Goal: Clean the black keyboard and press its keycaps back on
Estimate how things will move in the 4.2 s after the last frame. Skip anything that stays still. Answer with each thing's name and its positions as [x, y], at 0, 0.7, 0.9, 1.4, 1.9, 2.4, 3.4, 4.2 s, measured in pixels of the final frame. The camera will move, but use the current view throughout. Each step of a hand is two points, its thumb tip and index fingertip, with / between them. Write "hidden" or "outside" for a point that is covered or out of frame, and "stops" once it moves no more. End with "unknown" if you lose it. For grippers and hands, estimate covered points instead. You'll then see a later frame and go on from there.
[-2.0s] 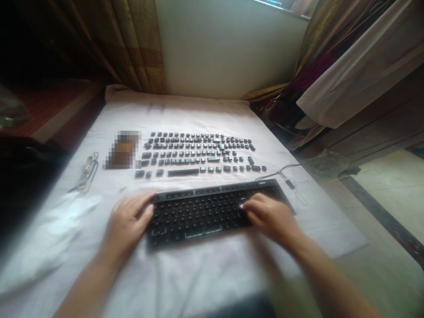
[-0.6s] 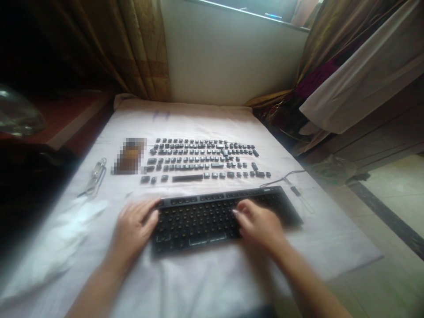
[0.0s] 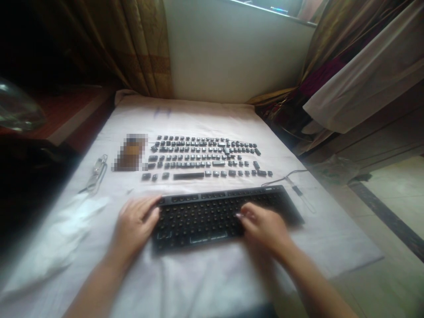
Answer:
small pale pink cleaning wipe: [239, 216] [242, 211] [244, 217] [243, 214] [236, 220] [237, 226] [215, 222] [200, 219]
right hand: [243, 216]/[241, 217] [250, 219]/[241, 214] [251, 223]/[242, 220] [248, 221]/[240, 215] [245, 226]/[235, 222] [247, 232]/[236, 228] [226, 229]/[215, 225] [209, 228]/[203, 228]

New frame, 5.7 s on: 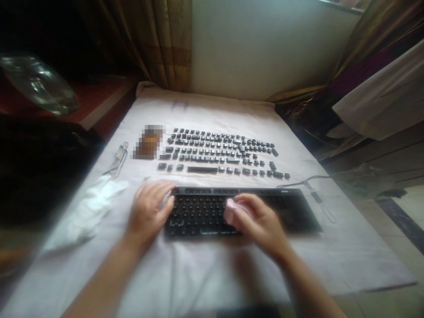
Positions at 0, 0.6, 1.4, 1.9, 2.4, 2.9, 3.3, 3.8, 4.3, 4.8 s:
small pale pink cleaning wipe: [232, 208] [228, 219] [232, 225] [216, 240] [214, 239] [208, 229] [203, 252] [210, 238] [197, 239] [204, 236]
left hand: [173, 197]/[177, 187] [222, 226]/[224, 217] [218, 226]/[214, 227] [215, 238]/[213, 232] [208, 239]/[207, 239] [205, 228]/[201, 230] [204, 237]/[199, 231] [201, 235]/[198, 230] [201, 224]/[196, 219] [202, 238]/[200, 227]
right hand: [234, 208]/[232, 204] [232, 226]/[227, 220] [241, 229]/[233, 229] [225, 244]/[216, 229] [220, 241]/[215, 244] [228, 236]/[215, 215] [224, 229]/[211, 224] [216, 234]/[210, 223] [202, 245]/[194, 243] [208, 232]/[207, 226]

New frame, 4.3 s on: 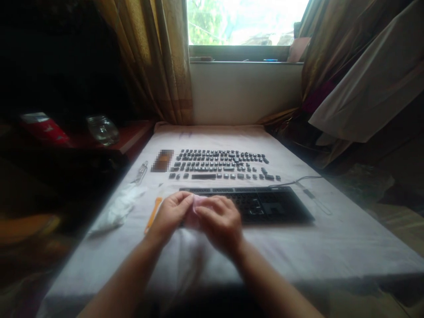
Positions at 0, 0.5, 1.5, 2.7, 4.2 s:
small pale pink cleaning wipe: [196, 210] [201, 209] [202, 217] [197, 204] [185, 217]
left hand: [197, 196]/[197, 202] [199, 205]/[199, 206] [202, 213]/[201, 216] [179, 190]/[184, 189] [181, 190]/[184, 189]
right hand: [199, 212]/[194, 213] [205, 207]/[204, 204] [203, 219]/[197, 216] [197, 201]/[196, 205] [188, 215]/[189, 221]

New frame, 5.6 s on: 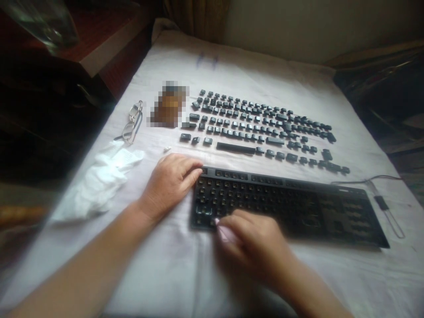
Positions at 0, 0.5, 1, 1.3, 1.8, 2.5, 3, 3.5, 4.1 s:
small pale pink cleaning wipe: [223, 230] [228, 222] [254, 216] [238, 225] [249, 218] [259, 216] [274, 227] [262, 214] [262, 210]
right hand: [227, 228]/[223, 230] [230, 220]/[226, 221] [249, 215]/[243, 217] [239, 222]/[233, 222] [252, 215]/[245, 216] [262, 214]/[255, 215] [271, 224]/[263, 226] [265, 213]/[257, 213] [266, 209]/[256, 207]

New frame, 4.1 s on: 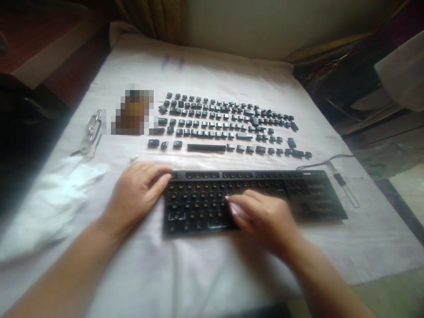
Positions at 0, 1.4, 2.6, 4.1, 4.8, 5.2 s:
small pale pink cleaning wipe: [234, 206] [290, 206] [293, 202] [288, 200] [286, 207] [293, 210]
right hand: [236, 205]/[229, 204] [291, 205]/[282, 204] [295, 204]/[287, 203] [289, 198]/[280, 196] [287, 207]/[276, 203] [291, 209]/[282, 208]

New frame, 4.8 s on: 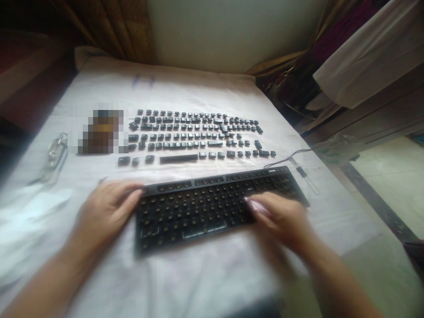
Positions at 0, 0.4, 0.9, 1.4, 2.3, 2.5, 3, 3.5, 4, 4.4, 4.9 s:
small pale pink cleaning wipe: [256, 206] [262, 208] [274, 208] [262, 192] [277, 199] [266, 197] [255, 191] [265, 185] [279, 195] [229, 224] [200, 214]
left hand: [139, 193]/[142, 187] [140, 193]/[142, 187] [140, 193]/[142, 187] [139, 195]/[142, 185] [141, 196]/[144, 185] [147, 199]/[152, 188] [184, 211]/[189, 202] [185, 213]/[191, 205] [241, 221]/[238, 208] [225, 229]/[216, 235] [73, 233]/[96, 212]
right hand: [256, 206]/[248, 203] [260, 207]/[253, 207] [267, 208]/[261, 209] [267, 194]/[256, 191] [275, 198]/[270, 201] [266, 197]/[262, 200] [257, 181]/[254, 185] [269, 174]/[262, 179] [288, 180]/[277, 187] [237, 211]/[231, 216] [202, 213]/[199, 208]

